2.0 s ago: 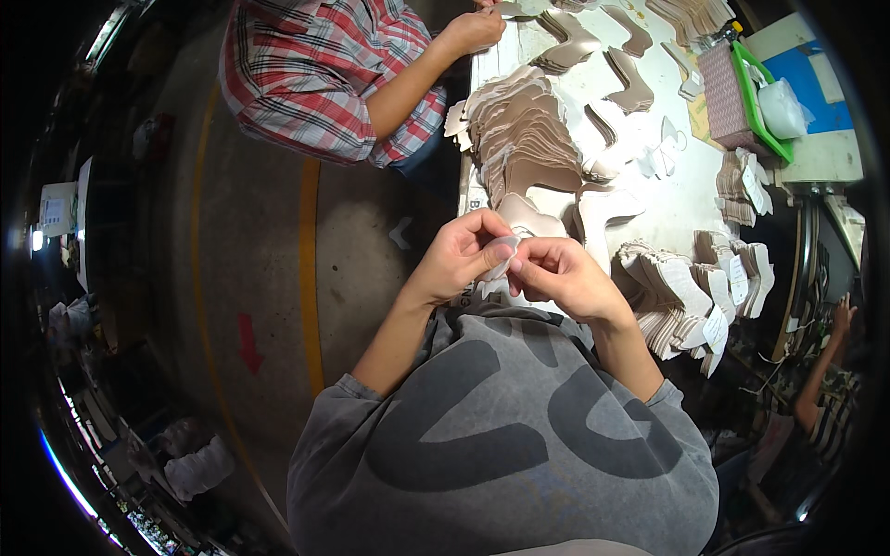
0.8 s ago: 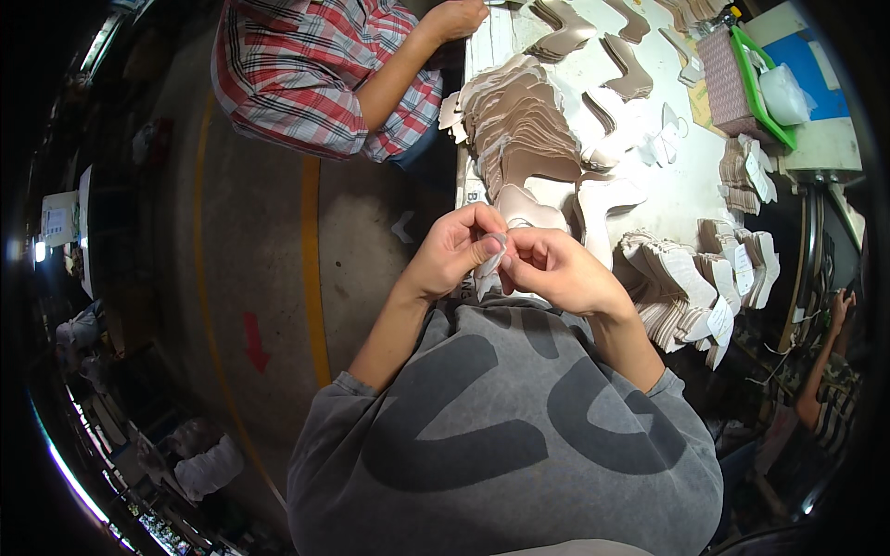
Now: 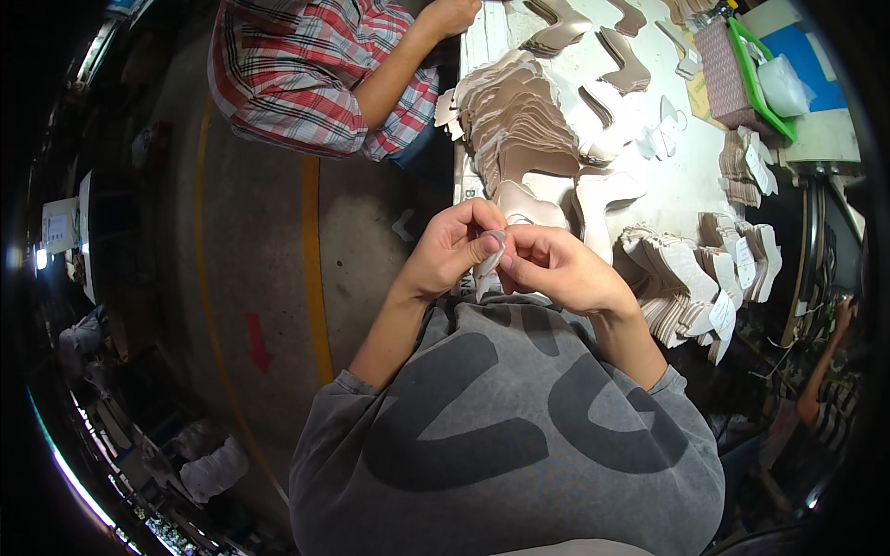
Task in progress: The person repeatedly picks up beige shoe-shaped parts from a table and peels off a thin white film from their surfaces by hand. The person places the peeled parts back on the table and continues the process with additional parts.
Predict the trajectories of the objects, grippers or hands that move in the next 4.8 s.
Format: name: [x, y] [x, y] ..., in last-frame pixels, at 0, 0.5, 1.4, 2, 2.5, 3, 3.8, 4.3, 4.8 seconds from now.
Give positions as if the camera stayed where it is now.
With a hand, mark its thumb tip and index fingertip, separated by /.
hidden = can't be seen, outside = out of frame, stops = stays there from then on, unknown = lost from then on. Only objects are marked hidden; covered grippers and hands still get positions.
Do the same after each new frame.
beige shoe-shaped part with white film: [489, 261] [491, 262] [493, 264] [499, 269] [503, 268] [507, 261] [503, 265] [505, 268] [512, 240]
left hand: [497, 242]/[492, 238] [496, 241]/[490, 239] [502, 245]/[494, 239] [509, 249]/[499, 241] [514, 248]/[504, 240] [512, 236]/[503, 232] [506, 235]/[499, 229] [506, 240]/[502, 232] [516, 231]/[505, 225]
right hand: [499, 261]/[494, 271] [499, 266]/[495, 272] [501, 266]/[498, 276] [507, 265]/[506, 272] [513, 267]/[512, 272] [512, 257]/[510, 266] [519, 253]/[509, 273] [519, 253]/[508, 278] [516, 246]/[518, 261]

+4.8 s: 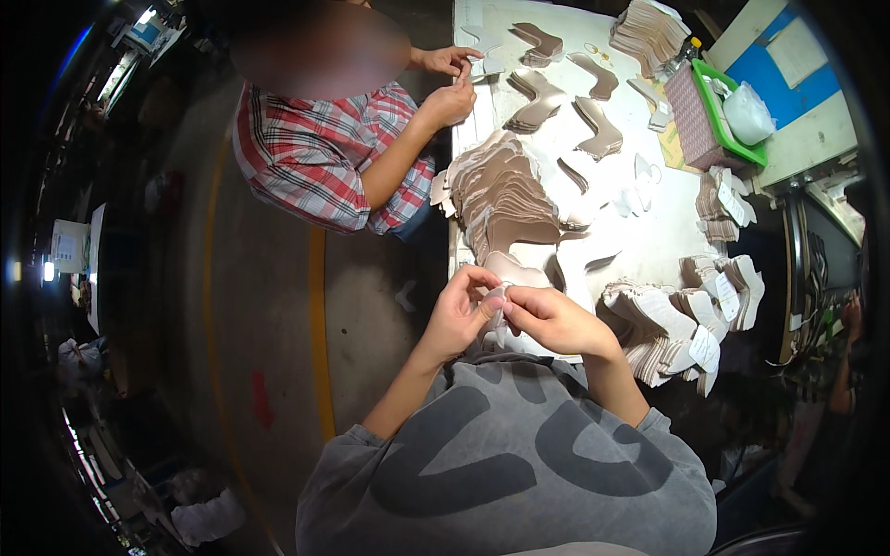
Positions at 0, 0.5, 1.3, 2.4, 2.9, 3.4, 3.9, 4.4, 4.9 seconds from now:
beige shoe-shaped part with white film: [498, 303] [495, 323] [502, 338] [506, 334] [509, 334] [519, 324] stops
left hand: [500, 295]/[492, 290] [493, 333]/[485, 331] [496, 362]/[496, 356] [503, 349]/[499, 345] [499, 351]/[501, 346] [500, 349]/[503, 344] [499, 350]/[498, 346] stops
right hand: [501, 308]/[505, 321] [500, 335]/[504, 333] [504, 366]/[515, 359] [509, 354]/[519, 346] [503, 356]/[516, 352] [501, 354]/[519, 354] [503, 351]/[514, 350] [501, 347]/[512, 347] [499, 343]/[508, 344]

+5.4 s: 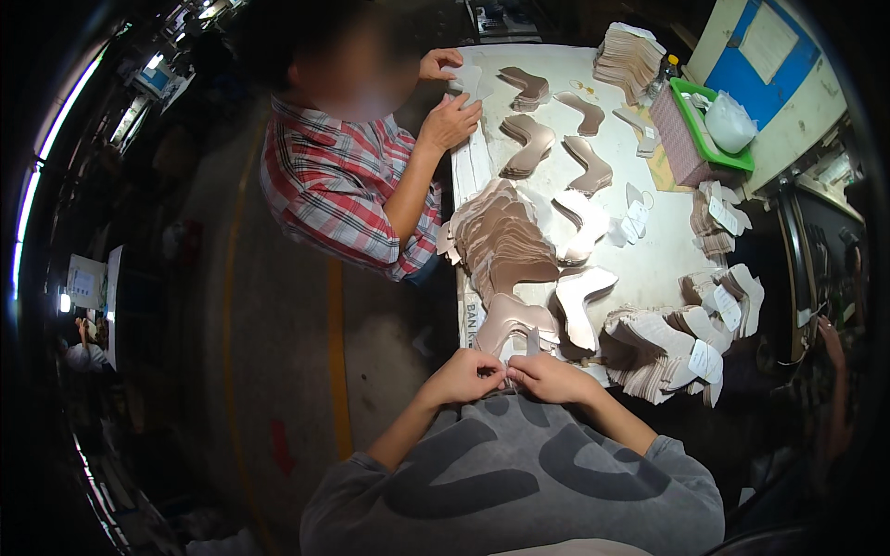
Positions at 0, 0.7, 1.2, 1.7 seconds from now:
beige shoe-shaped part with white film: [521, 356] [509, 358] [507, 373] [504, 375]
left hand: [503, 376]/[503, 379] [504, 370]/[502, 372] [504, 385]/[494, 386] [504, 396]/[489, 388]
right hand: [509, 375]/[514, 377] [515, 370]/[523, 373] [513, 382]/[517, 389] [507, 386]/[510, 394]

